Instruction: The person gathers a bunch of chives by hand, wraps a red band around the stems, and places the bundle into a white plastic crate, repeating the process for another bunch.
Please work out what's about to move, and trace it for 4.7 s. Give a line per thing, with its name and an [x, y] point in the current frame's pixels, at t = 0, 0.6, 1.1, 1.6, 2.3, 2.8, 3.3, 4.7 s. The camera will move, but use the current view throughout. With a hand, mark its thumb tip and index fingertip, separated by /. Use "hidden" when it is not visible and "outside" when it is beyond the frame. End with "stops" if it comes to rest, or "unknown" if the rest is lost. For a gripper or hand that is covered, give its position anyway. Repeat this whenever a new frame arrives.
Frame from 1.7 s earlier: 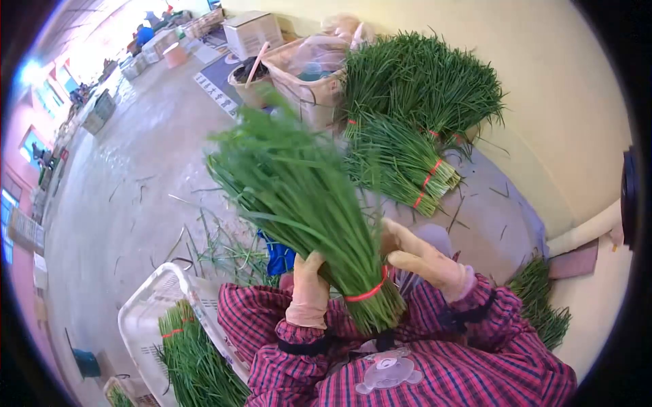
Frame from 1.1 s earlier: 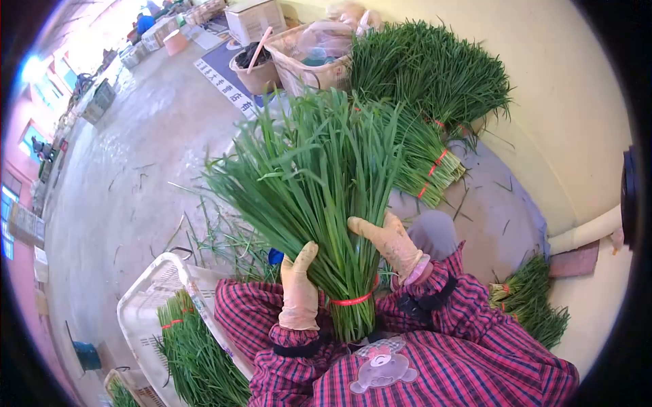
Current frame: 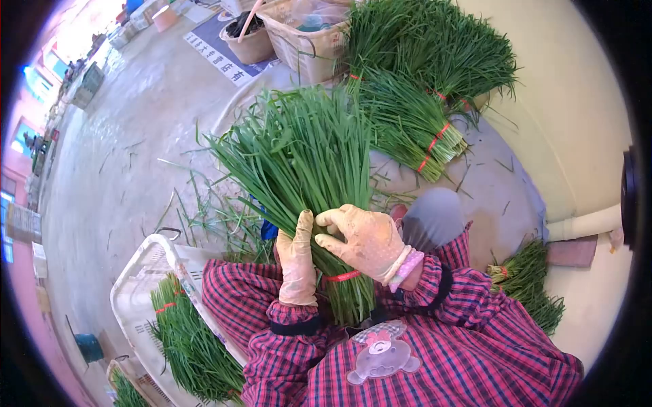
chive bundle with red band: [314, 188] [313, 194] [312, 194] [309, 196] [310, 196] [307, 199] [297, 203] [317, 178]
single yellowish chive leaf: [309, 201] [310, 200] [313, 205] [314, 214] [322, 228] [295, 260] hidden hidden
left hand: [306, 215]/[305, 208] [305, 215]/[301, 204] [304, 215]/[303, 207] [300, 214]/[300, 208] [300, 213]/[302, 208] [292, 214]/[295, 209] [275, 218]/[285, 207] [332, 229]/[316, 210]
right hand: [324, 239]/[327, 224] [329, 234]/[335, 225] [333, 229]/[335, 224] [339, 243]/[335, 233] [341, 214]/[331, 203] [330, 259]/[320, 248] [380, 203]/[390, 168] [371, 200]/[376, 182]

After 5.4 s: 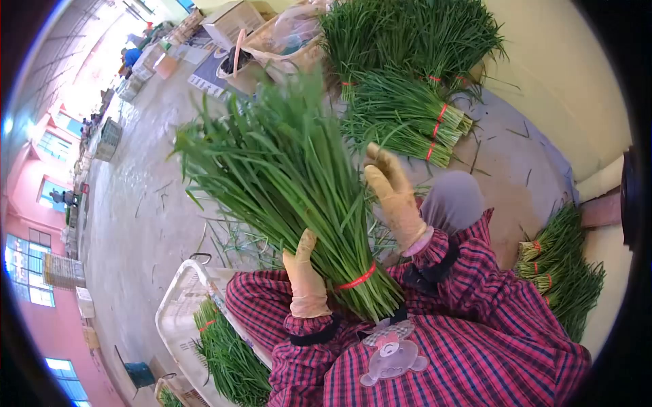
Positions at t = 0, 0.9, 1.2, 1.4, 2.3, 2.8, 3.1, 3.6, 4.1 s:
chive bundle with red band: [293, 193] [310, 171] [279, 191] [285, 225] [279, 265] [275, 274] [274, 276] [267, 279] [271, 274]
left hand: [307, 233]/[299, 223] [302, 215]/[294, 201] [277, 243]/[267, 218] [274, 287]/[257, 261] [274, 304]/[252, 276] [249, 299]/[246, 286] [248, 303]/[249, 288] [247, 301]/[245, 287] [255, 296]/[252, 284]
right hand: [370, 169]/[370, 153] [378, 132]/[378, 127] [368, 177]/[348, 169] [324, 240]/[312, 222] [325, 306]/[311, 306] [338, 290]/[318, 296] [339, 297]/[326, 299] [361, 219]/[368, 194] [298, 315]/[290, 309]

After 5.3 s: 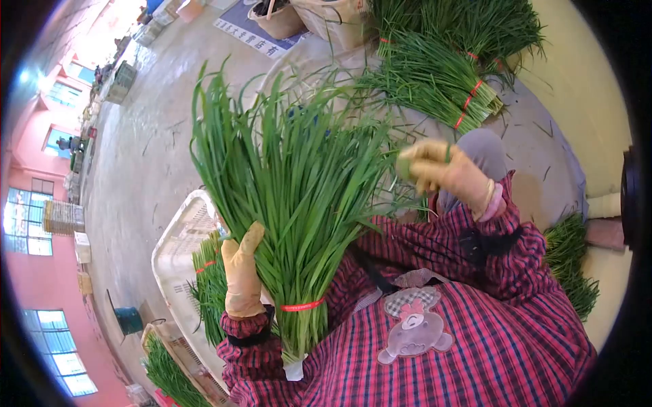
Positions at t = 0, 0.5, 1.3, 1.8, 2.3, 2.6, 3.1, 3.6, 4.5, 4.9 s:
chive bundle with red band: [290, 203] [283, 200] [296, 195] [297, 184] [295, 200] [294, 197] [289, 194] [293, 196] [275, 205] [269, 156]
left hand: [258, 228]/[259, 217] [248, 233]/[243, 221] [259, 226]/[254, 213] [277, 237]/[252, 202] [264, 223]/[261, 205] [255, 225]/[255, 209] [261, 225]/[255, 210] [259, 229]/[255, 212] [234, 217]/[251, 206] [229, 138]/[236, 125]
right hand: [415, 170]/[405, 162] [403, 211]/[390, 184] [403, 168]/[406, 166] [332, 232]/[314, 208] [343, 237]/[331, 217] [357, 241]/[336, 227] [390, 132]/[379, 118] [386, 131]/[385, 129] [376, 197]/[368, 177] [324, 240]/[306, 197]

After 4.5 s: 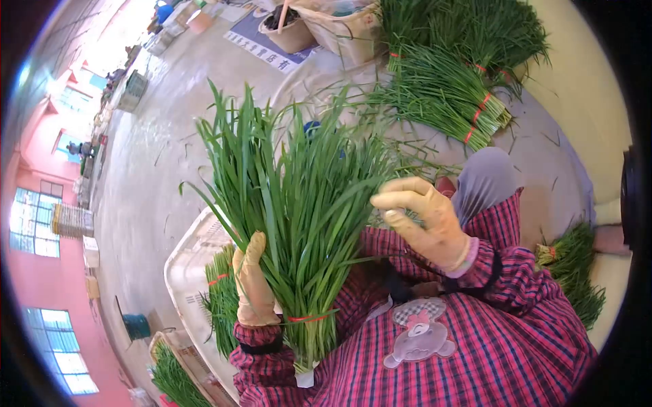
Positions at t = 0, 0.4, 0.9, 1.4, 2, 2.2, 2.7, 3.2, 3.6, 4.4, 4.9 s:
chive bundle with red band: [292, 224] [290, 180] [380, 153] [327, 138] [333, 136] [313, 133] [340, 157] [338, 182] [293, 197] [196, 318] [233, 324]
left hand: [253, 235]/[269, 225] [253, 164]/[257, 149] [343, 244]/[348, 233] [329, 176]/[327, 161] [311, 182]/[308, 165] [309, 184]/[302, 169] [285, 211]/[285, 192] [341, 219]/[362, 208] [323, 229]/[336, 215] [225, 357]/[206, 345] [254, 366]/[242, 359]
right hand: [389, 218]/[382, 200] [341, 259]/[323, 217] [413, 169]/[390, 191] [362, 196]/[364, 144] [385, 189]/[376, 158] [367, 217]/[364, 161] [365, 175]/[354, 170] [367, 176]/[356, 185] [372, 251]/[361, 219] [268, 286]/[278, 274] [258, 273]/[269, 266]

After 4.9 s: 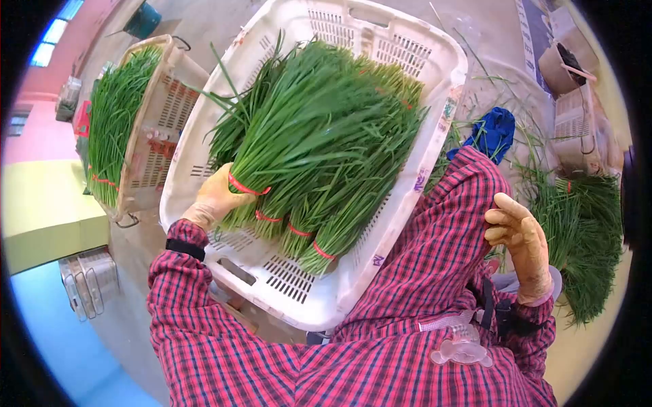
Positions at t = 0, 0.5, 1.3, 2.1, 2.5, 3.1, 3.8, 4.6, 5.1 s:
chive bundle with red band: [290, 127] [290, 126] [290, 115] [237, 125] [247, 122] [250, 119] [250, 114] [246, 133] [246, 137]
left hand: [254, 197]/[242, 169] [246, 170]/[286, 163] [255, 206]/[251, 166] [255, 209]/[262, 190] [262, 217]/[275, 200] [265, 212]/[278, 201] [280, 211]/[265, 190] [284, 212]/[263, 189] [281, 212]/[266, 194]
right hand: [530, 218]/[500, 197] [365, 274]/[360, 195] [324, 169]/[306, 158] [283, 168]/[262, 142] [282, 157]/[271, 141] [290, 158]/[282, 144] [286, 158]/[281, 145] [268, 178]/[282, 169] [276, 118]/[275, 107]

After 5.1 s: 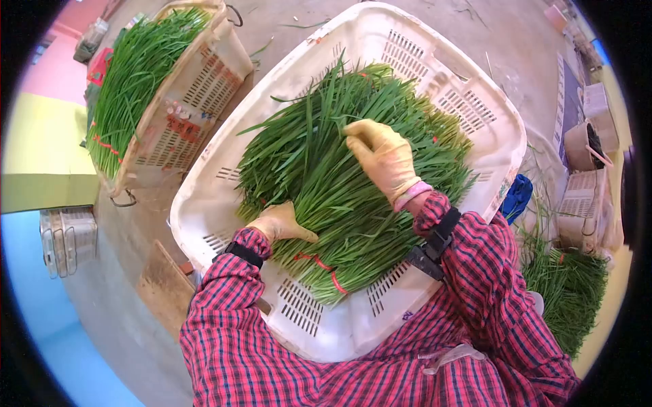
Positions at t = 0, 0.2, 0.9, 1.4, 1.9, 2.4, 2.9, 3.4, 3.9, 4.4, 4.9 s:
chive bundle with red band: [326, 173] [338, 161] [397, 180] [526, 282] stops
chive bundle with red band: [545, 273] [545, 273] [545, 273] [545, 273] [538, 299] [541, 298] [565, 308] [554, 284] [544, 287] [539, 281] [541, 289]
left hand: [313, 240]/[294, 212] [312, 239]/[303, 212] [311, 240]/[310, 214] [467, 272]/[470, 257] [498, 328]/[503, 321] [498, 337]/[504, 330] [544, 278]/[548, 254] [545, 315]/[549, 301] [545, 310]/[548, 290] [540, 307]/[544, 287] [543, 314]/[546, 298]
right hand: [346, 149]/[347, 136] [345, 174]/[340, 145] [545, 209]/[554, 181] [522, 323]/[518, 318] [515, 320]/[523, 330] [523, 316]/[533, 321] [556, 332]/[551, 327] [546, 343]/[556, 321] [548, 324]/[548, 313] [570, 333]/[574, 333] [583, 299]/[588, 295]

